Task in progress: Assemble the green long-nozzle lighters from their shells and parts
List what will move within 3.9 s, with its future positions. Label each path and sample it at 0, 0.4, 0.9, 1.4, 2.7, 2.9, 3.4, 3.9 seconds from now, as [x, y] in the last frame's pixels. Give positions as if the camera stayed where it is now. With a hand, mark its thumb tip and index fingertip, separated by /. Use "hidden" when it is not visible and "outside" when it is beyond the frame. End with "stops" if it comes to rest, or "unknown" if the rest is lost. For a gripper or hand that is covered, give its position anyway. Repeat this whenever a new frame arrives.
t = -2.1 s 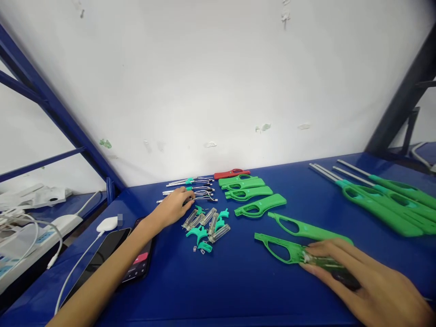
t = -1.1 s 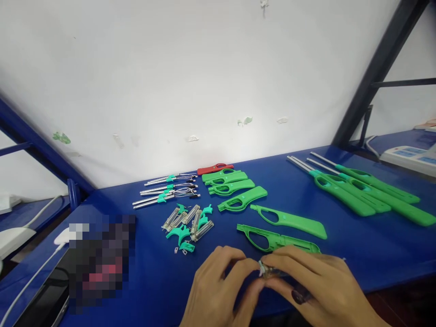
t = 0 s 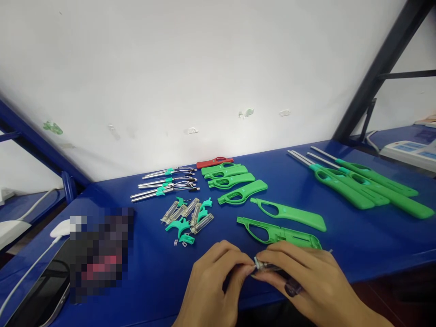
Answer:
green lighter cover shell half: [289, 213] [289, 213] [289, 213] [289, 213] [286, 228] [285, 230] [281, 232] [280, 230]
clear plastic fuel tank: [268, 266] [266, 263] [262, 256] [258, 278] [209, 235] stops
small screwdriver with red and purple handle: [294, 286] [291, 283] [291, 285] [309, 316] [351, 260] [356, 253] [341, 255] [334, 253]
left hand: [243, 261]/[255, 270] [206, 237]/[212, 239] [204, 236]/[212, 234] [241, 267]/[251, 259] [205, 237]/[210, 234] [205, 238]/[210, 236] stops
right hand: [260, 269]/[257, 263] [257, 268]/[256, 261] [262, 263]/[252, 254] [287, 304]/[253, 278] unknown

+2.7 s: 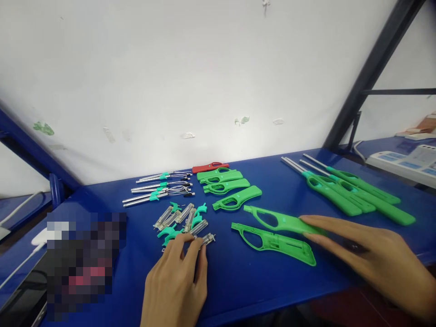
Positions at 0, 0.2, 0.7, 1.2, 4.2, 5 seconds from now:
green lighter lower shell half: [275, 243] [275, 243] [275, 246] [274, 242] [251, 213] [251, 213]
green lighter cover shell half: [279, 234] [279, 237] [275, 239] [274, 237] [251, 209] [251, 209]
small screwdriver with red and purple handle: [341, 267] [346, 260] [332, 262] [326, 260] hidden [338, 225]
green long-nozzle lighter: [329, 193] [329, 193] [329, 193] [329, 193] hidden [235, 268]

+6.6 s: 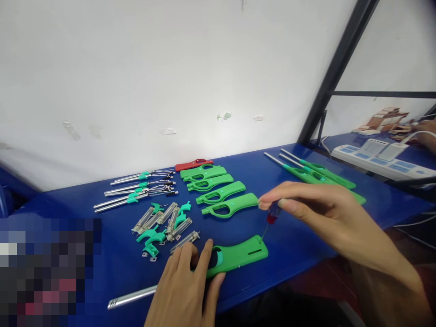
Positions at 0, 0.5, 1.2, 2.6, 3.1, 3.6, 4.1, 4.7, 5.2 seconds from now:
right hand: [272, 205]/[262, 212] [275, 205]/[263, 208] [274, 214]/[267, 215] [271, 210]/[266, 213] [271, 204]/[261, 206] [268, 217]/[267, 215] [266, 207]/[256, 200] [261, 228]/[261, 215] [260, 234]/[260, 223]

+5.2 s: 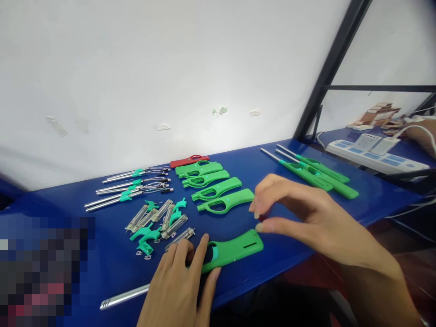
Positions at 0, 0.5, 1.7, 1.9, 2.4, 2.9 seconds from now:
small screwdriver with red and purple handle: [263, 211] [266, 209] [263, 205] [273, 207] [272, 221] [323, 211]
right hand: [254, 230]/[254, 219] [255, 227]/[275, 221] [259, 214]/[255, 209] [267, 216]/[253, 213] [257, 235]/[255, 235] [255, 229]/[259, 236]

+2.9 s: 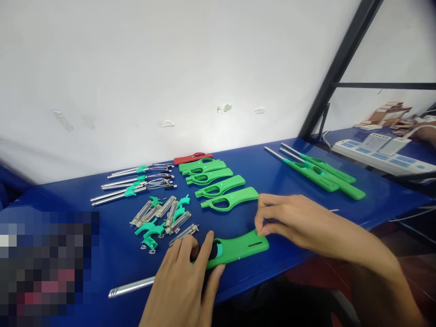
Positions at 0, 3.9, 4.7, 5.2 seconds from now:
small screwdriver with red and purple handle: [330, 211] [352, 196] [315, 210] [301, 217]
green long-nozzle lighter: [220, 252] [244, 267] [236, 247] [234, 249]
teal plastic trigger: [219, 250] [248, 259] [242, 245] [239, 246]
right hand: [259, 227]/[263, 234] [279, 238]/[262, 234] [250, 258]/[251, 239] [240, 271]/[239, 239]

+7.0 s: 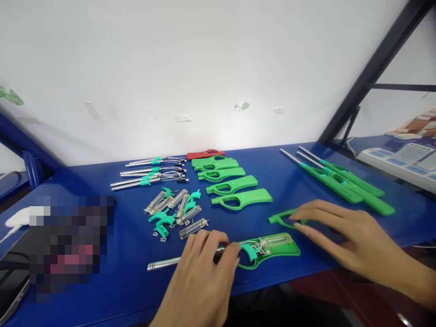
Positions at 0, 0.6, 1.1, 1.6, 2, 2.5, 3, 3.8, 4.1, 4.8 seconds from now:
teal plastic trigger: [249, 252] [249, 254] [248, 254] [247, 254] [242, 253] [219, 242] hidden hidden hidden hidden
clear plastic fuel tank: [275, 241] [272, 243] [271, 243] [271, 244] [270, 243] [270, 242] [270, 243] [270, 242] [273, 238] [284, 229]
left hand: [225, 260]/[239, 250] [229, 246]/[236, 253] [227, 246]/[235, 258] [227, 246]/[235, 258] [221, 247]/[229, 259] [218, 241]/[224, 240] [226, 249]/[242, 249] [221, 248]/[239, 257] [223, 251]/[239, 264] [234, 248]/[243, 228]
right hand: [300, 228]/[289, 221] [282, 243]/[268, 240] [286, 247]/[269, 241] [286, 248]/[269, 240] [286, 247]/[268, 238] [285, 248]/[272, 238] [283, 245]/[270, 236] [293, 245]/[271, 235] [294, 240]/[276, 231] [308, 235]/[290, 226]

